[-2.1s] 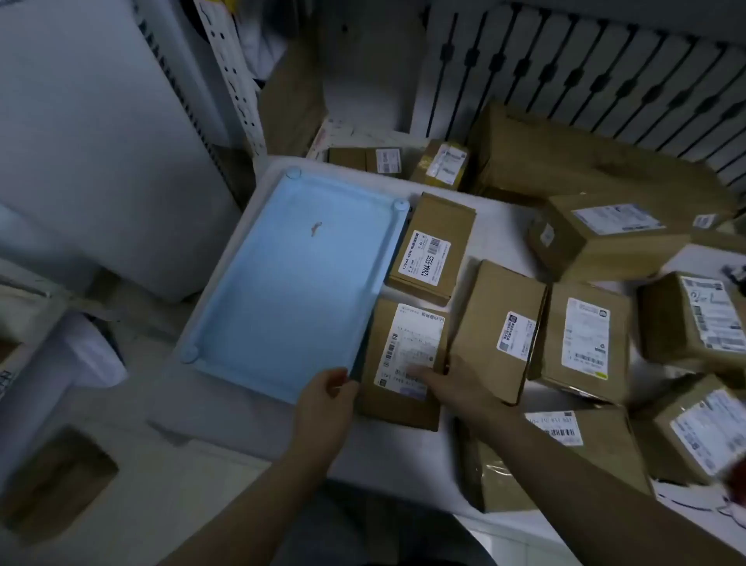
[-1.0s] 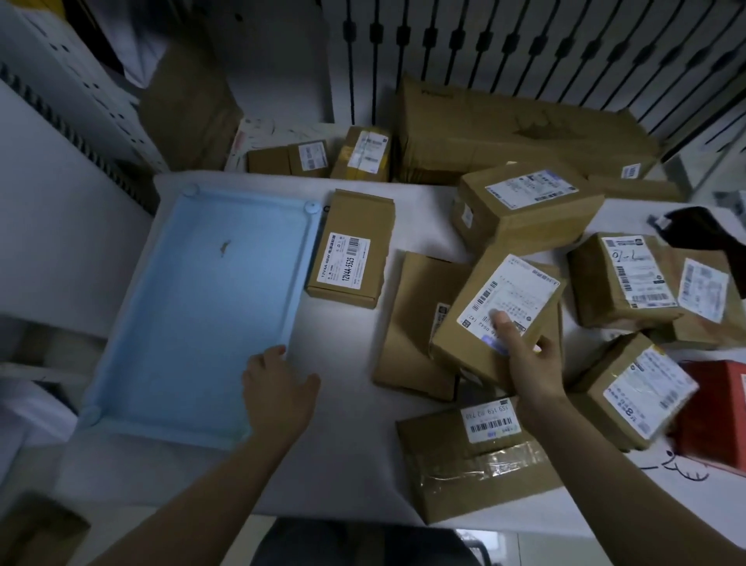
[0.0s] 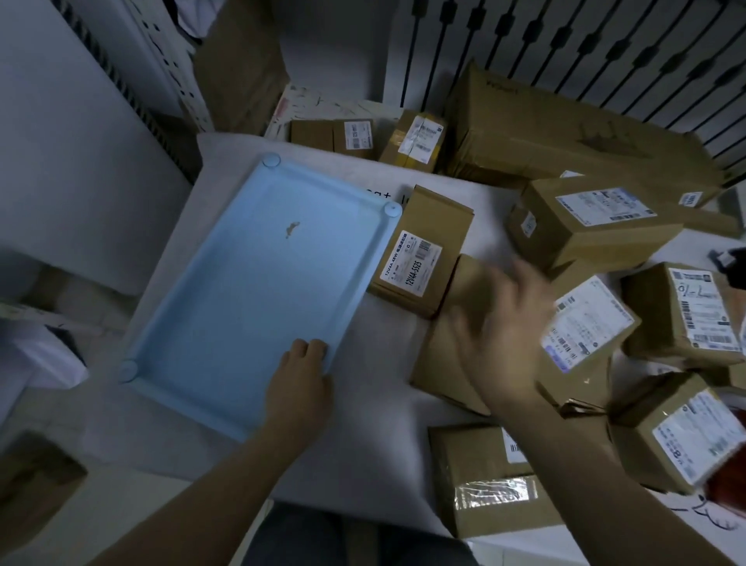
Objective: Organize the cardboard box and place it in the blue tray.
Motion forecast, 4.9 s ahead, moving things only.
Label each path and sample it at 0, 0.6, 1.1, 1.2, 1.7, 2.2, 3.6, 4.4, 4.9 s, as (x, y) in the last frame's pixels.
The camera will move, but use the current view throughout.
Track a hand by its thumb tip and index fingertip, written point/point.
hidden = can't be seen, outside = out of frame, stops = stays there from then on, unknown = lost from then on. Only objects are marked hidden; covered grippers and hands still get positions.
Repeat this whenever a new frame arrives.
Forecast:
blue plastic tray: (263, 296) (255, 280) (272, 276) (296, 271) (296, 263) (272, 248) (342, 284) (348, 295) (348, 295)
cardboard box with 12V4A-5525 label: (423, 250) (424, 243) (455, 238) (461, 239) (418, 276) (335, 423) (326, 422) (320, 428) (339, 336)
left hand: (323, 371)/(322, 350) (292, 378)/(297, 343) (281, 376)/(304, 341) (274, 376)/(306, 345) (325, 326)/(332, 340) (263, 308)/(264, 307) (334, 354)/(329, 349) (277, 406)/(271, 406) (271, 300)/(244, 273)
right hand: (460, 309)/(495, 272) (361, 268)/(430, 240) (418, 289)/(470, 253) (426, 295)/(476, 252) (393, 334)/(433, 278) (383, 493)/(342, 421) (454, 376)/(457, 343) (354, 408)/(368, 407) (396, 358)/(396, 354)

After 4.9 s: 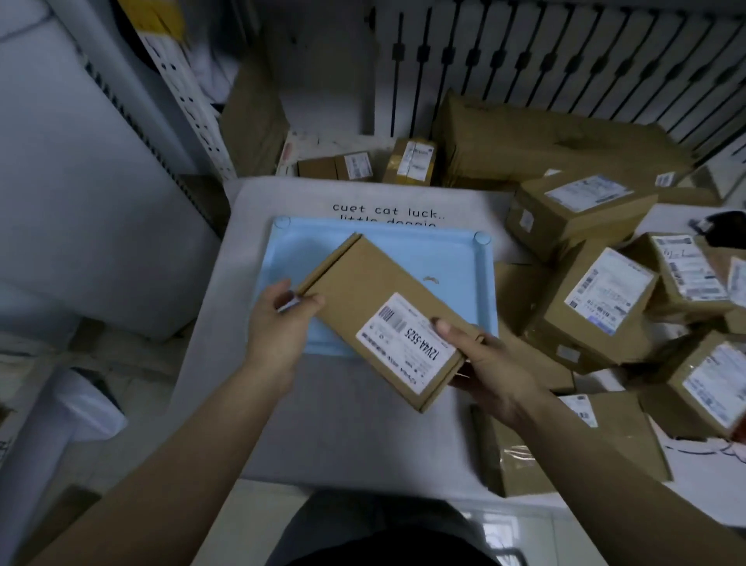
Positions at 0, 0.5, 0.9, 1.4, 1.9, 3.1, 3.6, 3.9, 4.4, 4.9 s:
cardboard box with 12V4A-5525 label: (382, 320) (446, 252) (451, 228) (453, 221) (440, 241) (467, 241) (466, 254) (459, 262) (456, 262) (452, 263)
left hand: (324, 295)/(296, 279) (406, 265)/(398, 256) (434, 230)/(396, 227) (425, 217)/(310, 192) (457, 257)/(470, 185) (453, 246)/(456, 148) (424, 273)/(424, 219) (398, 281)/(390, 229) (438, 285)/(445, 221) (414, 286)/(411, 232)
right hand: (435, 327)/(431, 332) (493, 290)/(489, 296) (492, 288)/(514, 263) (496, 272)/(528, 232) (473, 264)/(487, 210) (488, 272)/(496, 227) (495, 274)/(516, 206) (509, 284)/(533, 223) (477, 285)/(480, 233) (491, 292)/(520, 212)

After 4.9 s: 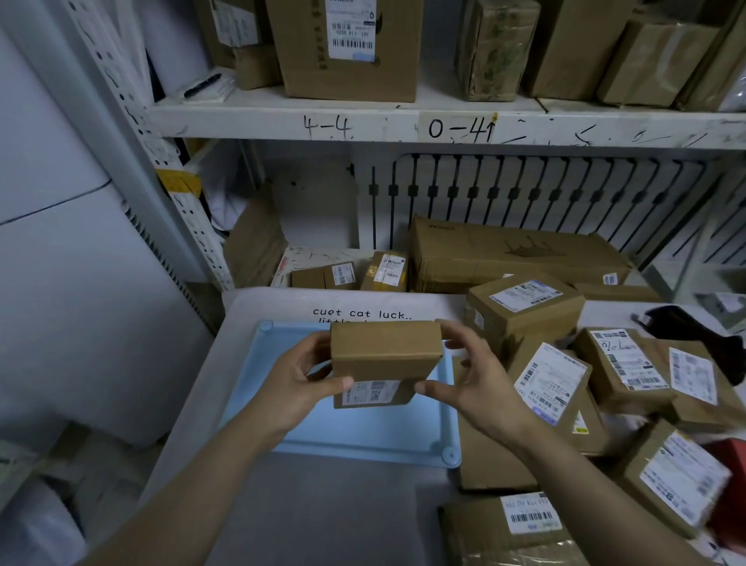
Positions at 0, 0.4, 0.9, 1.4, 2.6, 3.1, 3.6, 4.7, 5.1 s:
cardboard box with 12V4A-5525 label: (385, 362) (382, 367) (373, 344) (353, 342) (279, 376) stops
long taped cardboard box: (512, 532) (512, 532) (512, 532) (512, 532) (512, 532) (512, 532) (512, 532) (494, 540) (429, 395)
left hand: (351, 382)/(348, 338) (353, 382)/(349, 341) (332, 370)/(339, 345) (319, 377)/(316, 340) (230, 405)/(227, 403) (241, 377)/(237, 373) (423, 384)/(423, 380) (438, 483)/(422, 496) (357, 342)/(339, 361)
right hand: (416, 386)/(433, 320) (417, 380)/(417, 345) (414, 340)/(409, 325) (389, 342)/(389, 309) (297, 388)/(306, 379) (328, 388)/(341, 380) (524, 403)/(518, 394) (543, 483)/(543, 497) (501, 376)/(493, 394)

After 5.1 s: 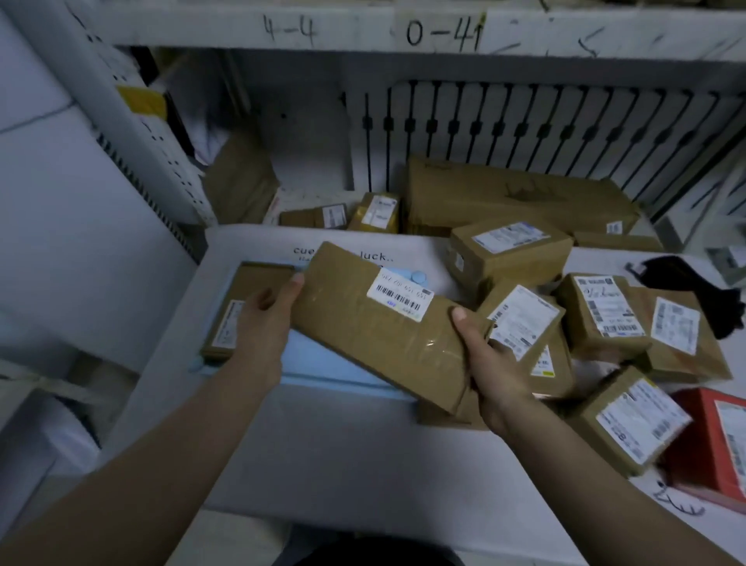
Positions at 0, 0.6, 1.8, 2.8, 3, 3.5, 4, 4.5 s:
long taped cardboard box: (382, 327) (355, 283) (384, 255) (382, 292) (379, 291) (377, 284) (378, 284) (381, 280)
left hand: (303, 268)/(295, 291) (348, 289)/(336, 257) (357, 262)/(330, 171) (332, 313)/(334, 259) (344, 310)/(341, 244) (359, 311)/(356, 253) (343, 312)/(348, 256) (356, 277)/(346, 264)
right hand: (453, 308)/(451, 329) (408, 298)/(427, 284) (407, 290)/(430, 240) (427, 318)/(444, 265) (410, 306)/(430, 251) (391, 310)/(434, 219) (406, 323)/(412, 276) (392, 297)/(418, 265)

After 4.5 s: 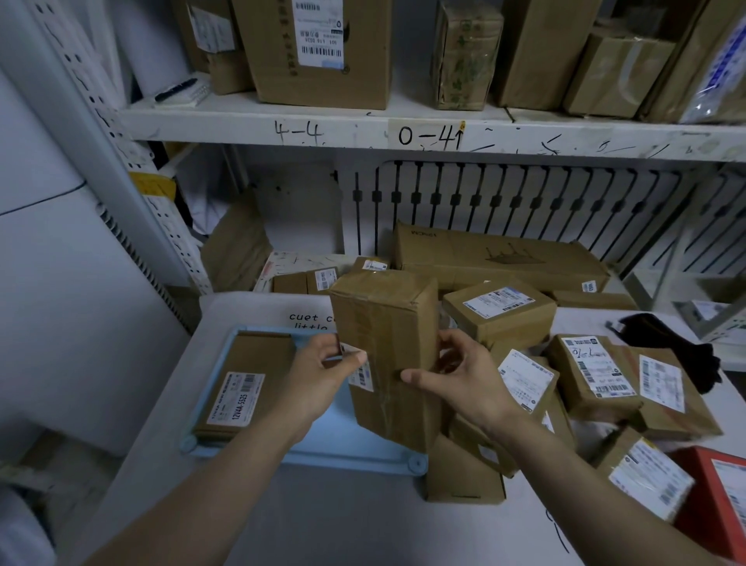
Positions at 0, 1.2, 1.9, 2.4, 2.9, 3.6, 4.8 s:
long taped cardboard box: (389, 356) (377, 356) (372, 356) (375, 356) (373, 356) (374, 335) (343, 396)
left hand: (364, 353)/(353, 340) (310, 383)/(303, 323) (347, 391)/(346, 334) (352, 382)/(341, 332) (353, 365)/(340, 330) (325, 370)/(332, 318) (284, 408)/(281, 396)
right hand: (402, 374)/(423, 341) (428, 393)/(450, 336) (388, 373)/(415, 288) (404, 361)/(409, 337) (417, 335)/(406, 339) (410, 366)/(407, 322) (354, 386)/(358, 391)

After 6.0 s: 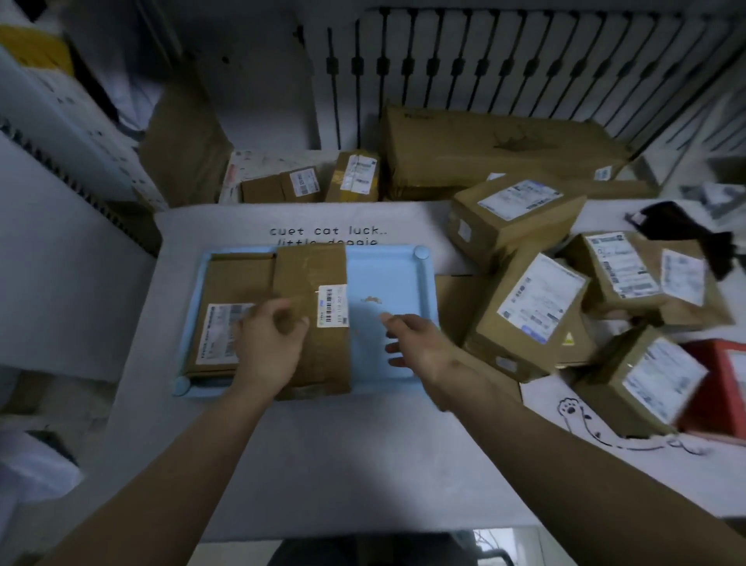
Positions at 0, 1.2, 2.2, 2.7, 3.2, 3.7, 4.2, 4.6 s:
cardboard box with large blue-striped shipping label: (530, 310) (564, 304) (594, 315) stops
flat cardboard box with small QR label: (483, 359) (483, 359) (485, 340) (515, 364) (477, 314) (436, 276) (419, 255) (434, 250)
left hand: (307, 316)/(295, 306) (522, 341)/(506, 331) (467, 390)/(457, 372) (456, 365)/(434, 354) (450, 310)/(437, 306) (405, 301)/(401, 267) (387, 273)/(363, 217) (380, 258)/(334, 174)
right hand: (387, 314)/(384, 324) (578, 331)/(574, 336) (498, 368)/(500, 378) (535, 395)/(544, 398) (532, 339)/(513, 343) (467, 318)/(460, 292) (462, 299)/(467, 272) (459, 288)/(465, 252)

